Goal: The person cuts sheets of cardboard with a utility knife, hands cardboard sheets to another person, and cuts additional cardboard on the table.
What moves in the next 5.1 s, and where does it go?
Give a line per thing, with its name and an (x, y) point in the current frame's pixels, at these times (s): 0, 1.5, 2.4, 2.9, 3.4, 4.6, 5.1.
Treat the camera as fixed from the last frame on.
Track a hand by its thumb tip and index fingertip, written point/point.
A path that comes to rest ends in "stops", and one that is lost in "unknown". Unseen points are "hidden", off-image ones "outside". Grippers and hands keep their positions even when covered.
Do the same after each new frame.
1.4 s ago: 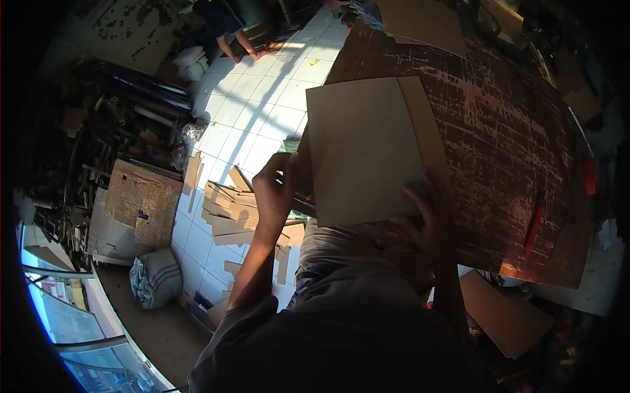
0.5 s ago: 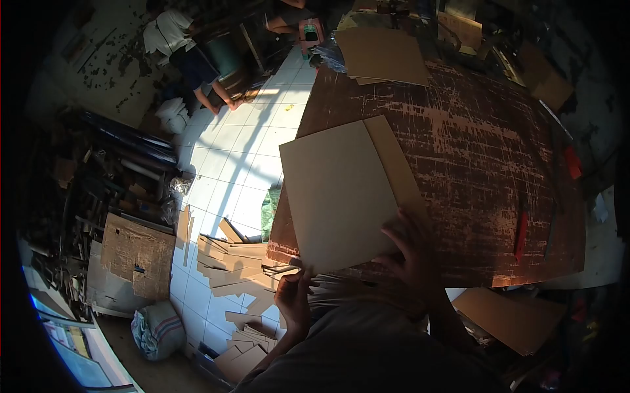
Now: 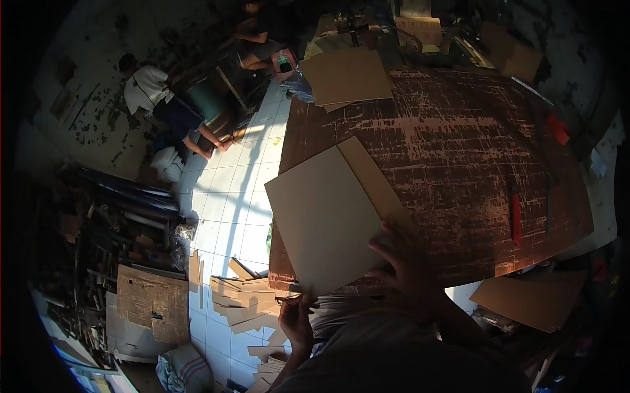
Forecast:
left hand: (306, 297)/(304, 299) (345, 184)/(334, 167) (344, 184)/(332, 167) unknown
right hand: (371, 273)/(375, 243) (373, 273)/(374, 243) (371, 274)/(373, 243) (372, 273)/(374, 243) (370, 275)/(374, 244) (511, 217)/(521, 207) (510, 213)/(517, 210)

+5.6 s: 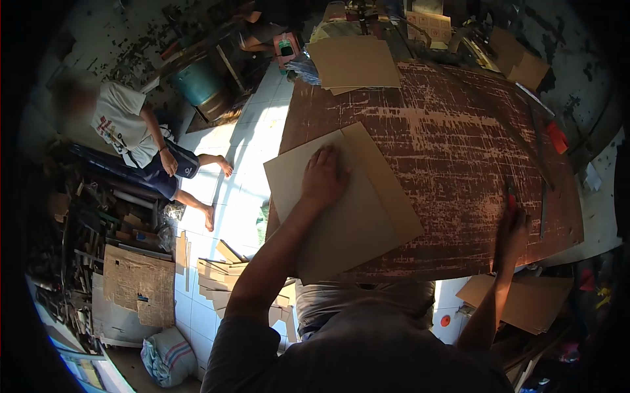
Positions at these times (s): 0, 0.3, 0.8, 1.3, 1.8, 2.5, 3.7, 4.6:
stack of cut brown cardboard sheets: (353, 63) (353, 63) (356, 62) (358, 61) (340, 55) (253, 65) (205, 25) hidden
left hand: (347, 161)/(334, 141) (324, 92)/(325, 95) (334, 71)/(328, 68) (334, 68)/(334, 69) (312, 71)/(314, 69) (229, 95)/(232, 89) (331, 143)/(321, 131) (331, 143)/(312, 135)

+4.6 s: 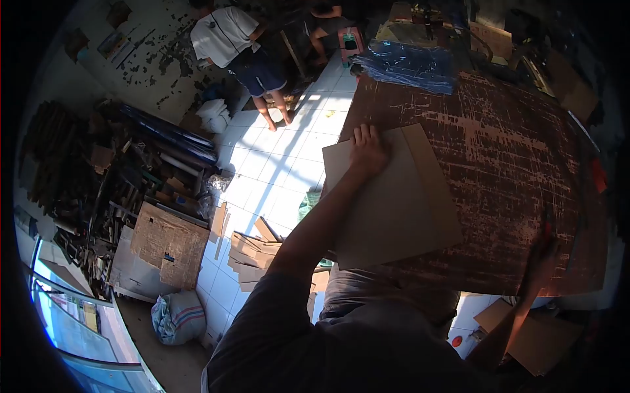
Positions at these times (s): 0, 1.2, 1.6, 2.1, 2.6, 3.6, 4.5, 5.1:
red utility knife: (547, 227) (546, 228) (546, 229) (549, 228) (548, 228) (548, 227) (554, 230) (482, 184)
left hand: (390, 139)/(372, 129) (390, 141)/(377, 128) (391, 142)/(381, 130) (391, 144)/(388, 137) (393, 145)/(389, 138) (392, 146)/(388, 140) (393, 148)/(390, 141) (400, 158)/(388, 143)
right hand: (543, 237)/(551, 235) (542, 235)/(548, 236) (540, 236)/(548, 235) (543, 238)/(551, 233) (542, 240)/(553, 234) (542, 240)/(553, 234) (546, 239)/(556, 234) (480, 194)/(480, 188)

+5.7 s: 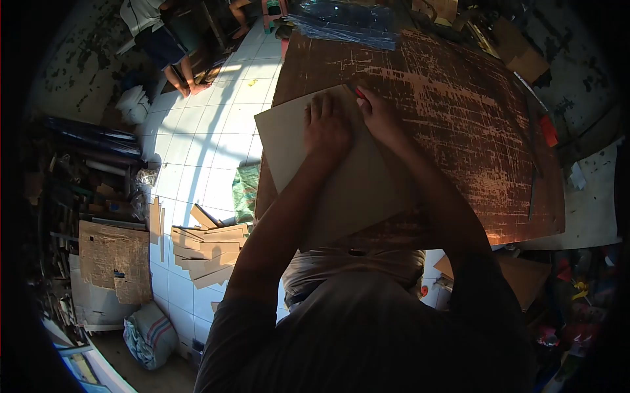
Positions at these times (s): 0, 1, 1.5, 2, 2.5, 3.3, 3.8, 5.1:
red utility knife: (361, 95) (374, 134) (404, 195) (418, 228) (437, 212) (358, 101) (357, 101) (434, 227)
right hand: (359, 98)/(359, 86) (377, 148)/(376, 130) (405, 214)/(403, 182) (419, 261)/(425, 228) (444, 235)/(446, 204) (357, 105)/(358, 91) (356, 105)/(354, 89) (434, 255)/(434, 223)

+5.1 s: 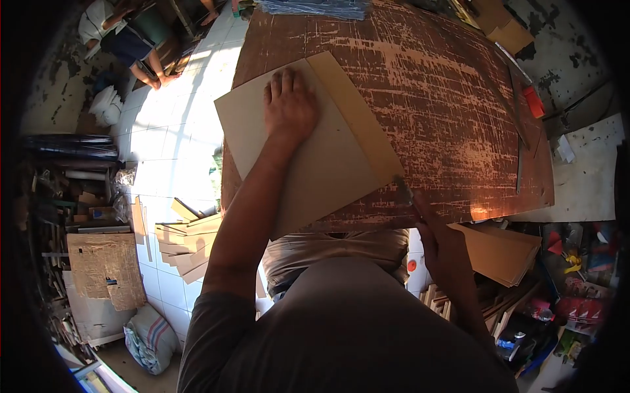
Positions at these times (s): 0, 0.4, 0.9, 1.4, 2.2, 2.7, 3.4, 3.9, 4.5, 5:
red utility knife: (413, 205) (347, 87) (319, 74) (328, 87) (401, 220) (433, 204) (332, 70) (325, 74) (344, 110) (398, 217)
right hand: (415, 235)/(413, 200) (349, 96)/(347, 77) (318, 79)/(318, 64) (331, 96)/(327, 79) (402, 244)/(404, 210) (439, 221)/(432, 200) (322, 72)/(324, 84) (317, 73)/(325, 79) (346, 115)/(345, 117) (397, 230)/(402, 225)

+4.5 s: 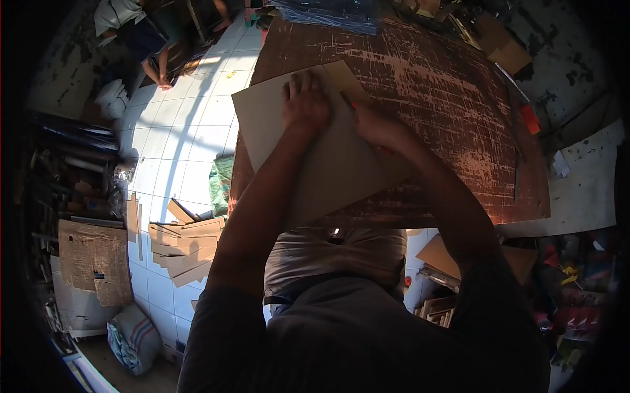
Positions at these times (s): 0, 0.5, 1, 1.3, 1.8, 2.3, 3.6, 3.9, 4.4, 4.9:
red utility knife: (357, 113) (404, 216) (400, 142) (348, 79) (338, 81) (374, 145) (337, 83) (341, 85) (389, 176) (426, 194)
right hand: (359, 117)/(357, 120) (404, 229)/(408, 225) (397, 148)/(401, 150) (343, 81)/(349, 88) (334, 79)/(336, 84) (377, 153)/(376, 148) (337, 84)/(336, 88) (340, 89)/(338, 92) (391, 185)/(394, 183) (424, 202)/(428, 201)

